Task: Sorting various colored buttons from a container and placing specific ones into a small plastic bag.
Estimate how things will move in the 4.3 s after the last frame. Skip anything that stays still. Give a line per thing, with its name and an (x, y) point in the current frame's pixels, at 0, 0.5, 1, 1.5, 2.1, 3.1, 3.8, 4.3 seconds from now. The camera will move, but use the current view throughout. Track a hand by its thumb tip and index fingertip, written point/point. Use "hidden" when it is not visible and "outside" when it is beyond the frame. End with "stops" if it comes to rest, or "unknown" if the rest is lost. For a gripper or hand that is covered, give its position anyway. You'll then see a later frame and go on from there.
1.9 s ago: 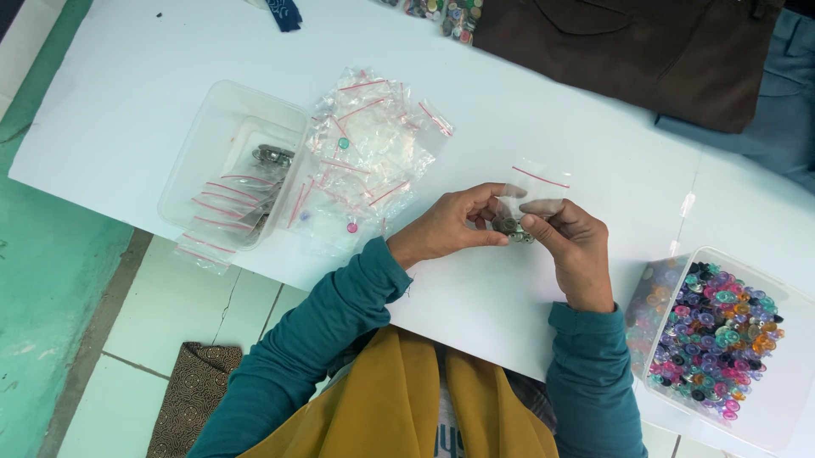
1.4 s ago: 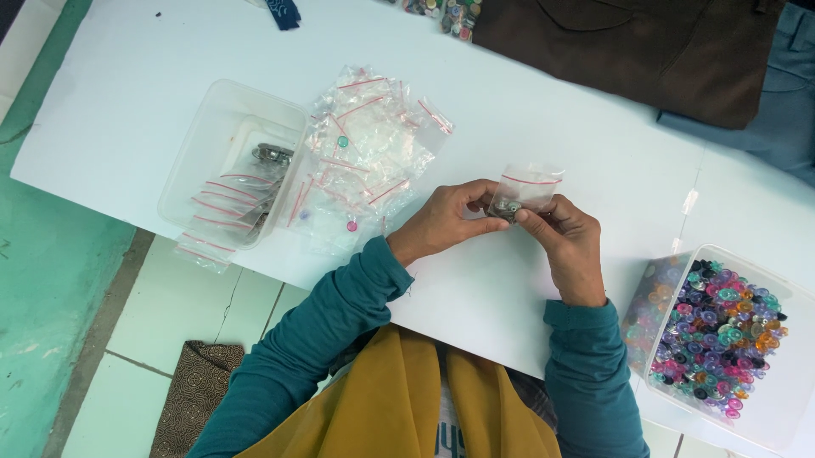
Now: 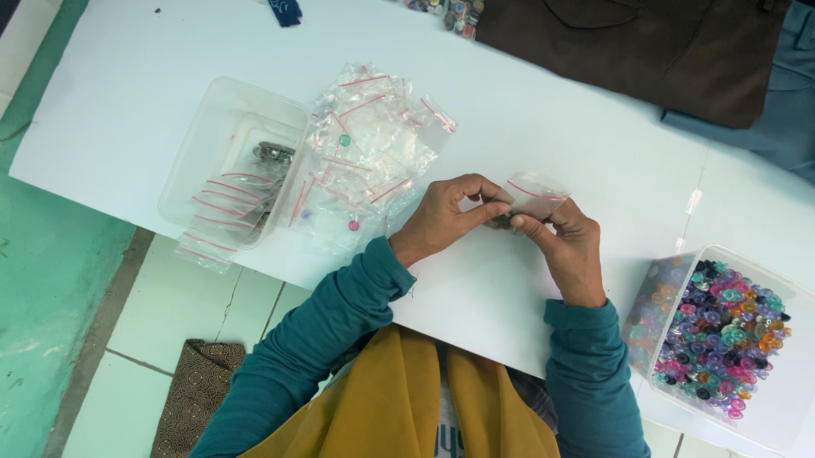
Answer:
left hand: (505, 208)/(506, 199) (489, 203)/(506, 178) (505, 215)/(497, 215) (505, 207)/(502, 206) (510, 216)/(510, 210) (512, 216)/(506, 216) (509, 209)/(508, 206) (509, 212)/(508, 205)
right hand: (508, 218)/(515, 210) (524, 209)/(532, 214) (513, 213)/(519, 217) (530, 202)/(526, 204) (517, 208)/(521, 205) (523, 207)/(526, 204) (500, 222)/(508, 221) (498, 224)/(506, 225)

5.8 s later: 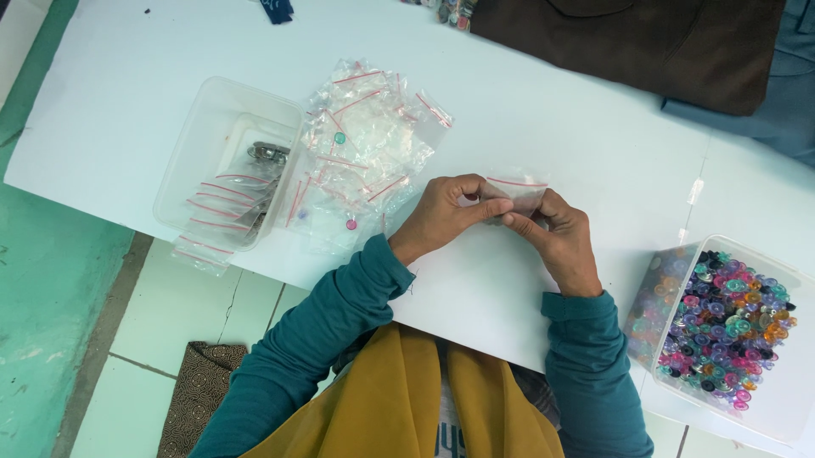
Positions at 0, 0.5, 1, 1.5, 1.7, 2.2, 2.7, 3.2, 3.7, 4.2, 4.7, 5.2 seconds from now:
small zip bag of metallic buttons: (512, 198) (515, 201) (513, 186) (529, 195) (532, 199) (521, 199) (520, 202) (516, 208) (515, 210) (524, 207) (527, 203) (517, 205)
right hand: (492, 216)/(499, 213) (499, 223)/(506, 222) (524, 206)/(530, 204) (516, 211)/(521, 206) (519, 210)/(527, 205) (527, 208)/(534, 209) (524, 210)/(529, 208) (519, 208)/(521, 205) (525, 207)/(524, 205) (507, 220)/(518, 202) (504, 215)/(512, 208) (495, 222)/(501, 209)

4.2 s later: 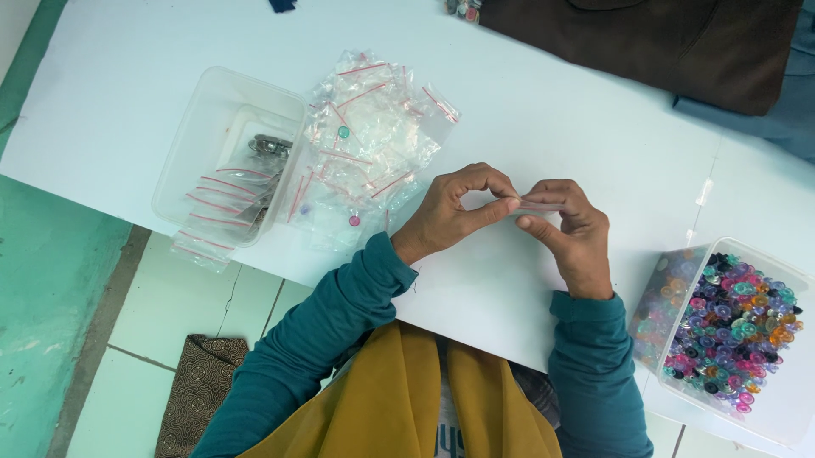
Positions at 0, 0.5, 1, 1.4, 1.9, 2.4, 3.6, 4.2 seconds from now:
small zip bag of metallic buttons: (532, 205) (536, 200) (525, 202) (520, 205) (528, 195) (502, 206) (287, 105) (279, 152)
left hand: (514, 205)/(515, 201) (520, 214)/(519, 192) (513, 207)/(507, 205) (511, 205)/(510, 199) (508, 221)/(507, 210) (458, 233)/(458, 236) (243, 186)/(255, 177) (226, 207)/(237, 191)
right hand: (514, 219)/(526, 199) (511, 213)/(519, 205) (502, 220)/(508, 207) (494, 221)/(498, 214) (500, 223)/(506, 218) (468, 239)/(469, 228) (247, 117)/(248, 110) (241, 167)/(267, 167)

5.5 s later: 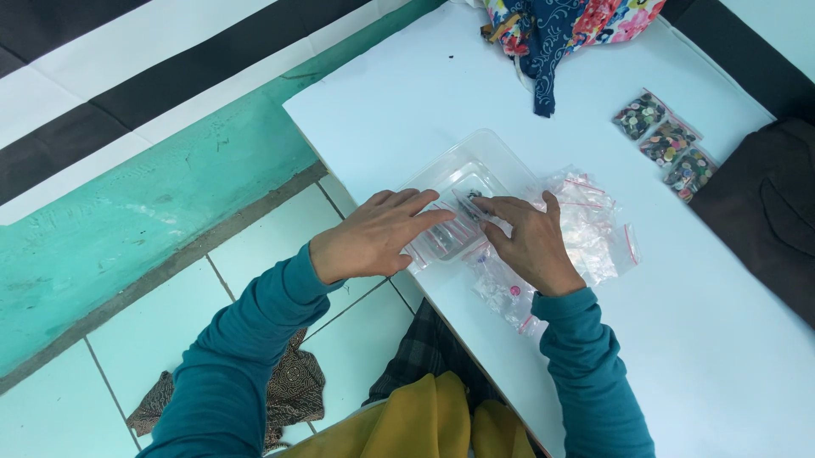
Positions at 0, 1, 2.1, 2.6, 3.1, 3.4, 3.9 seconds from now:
small zip bag of metallic buttons: (472, 206) (456, 191) stops
left hand: (403, 258)/(447, 218) outside outside outside outside outside outside
right hand: (484, 223)/(476, 202) outside outside outside outside outside outside

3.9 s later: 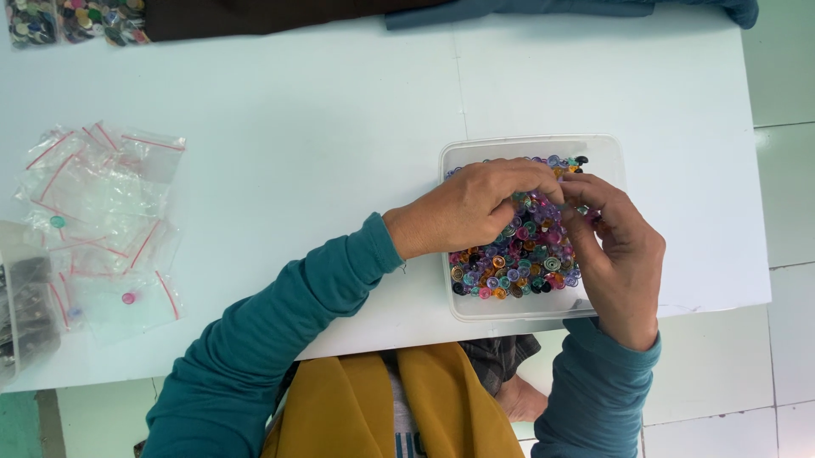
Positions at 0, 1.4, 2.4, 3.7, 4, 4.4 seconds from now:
round metallic button: hidden (527, 186) (364, 192) hidden (300, 190) (300, 190)
round metallic button: hidden hidden (486, 224) (319, 188) stops
left hand: (508, 200)/(562, 193) (522, 188)/(519, 183) (346, 200)/(347, 186) (272, 189)/(270, 189) (354, 237)/(351, 227) (520, 280)/(519, 278)
right hand: (568, 213)/(565, 186) (511, 239)/(506, 217) (457, 238)/(456, 226) (297, 220)/(282, 205) (418, 293)/(388, 285) (563, 278)/(546, 258)

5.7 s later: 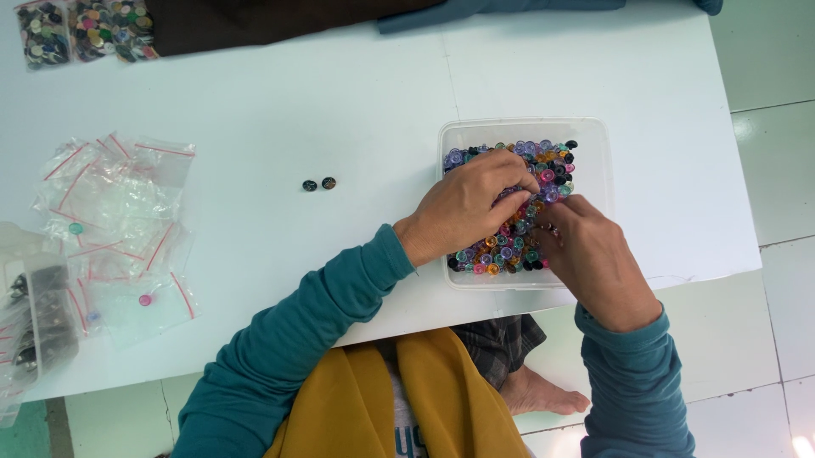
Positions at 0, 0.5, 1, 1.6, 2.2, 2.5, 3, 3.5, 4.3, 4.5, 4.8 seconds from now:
round metallic button: hidden (533, 186) (533, 183) (524, 182) (282, 212) (310, 206) stops
round metallic button: hidden hidden hidden (531, 212) (323, 220) (323, 204) stops
left hand: (529, 195)/(533, 192) (530, 191)/(542, 179) (524, 184)/(536, 176) (510, 186)/(522, 176) (259, 220)/(254, 213) (292, 212)/(287, 209) (279, 205)/(282, 202) (305, 231)/(308, 223) (487, 251)/(472, 242) (499, 200)/(485, 194) (463, 203)/(457, 208)
right hand: (541, 233)/(539, 219) (535, 190)/(542, 184) (544, 242)/(545, 241) (539, 215)/(539, 208) (322, 223)/(323, 216) (326, 206)/(330, 203) (327, 203)/(330, 197) (338, 232)/(327, 216) (483, 226)/(482, 225) (513, 198)/(506, 180) (503, 230)/(498, 239)

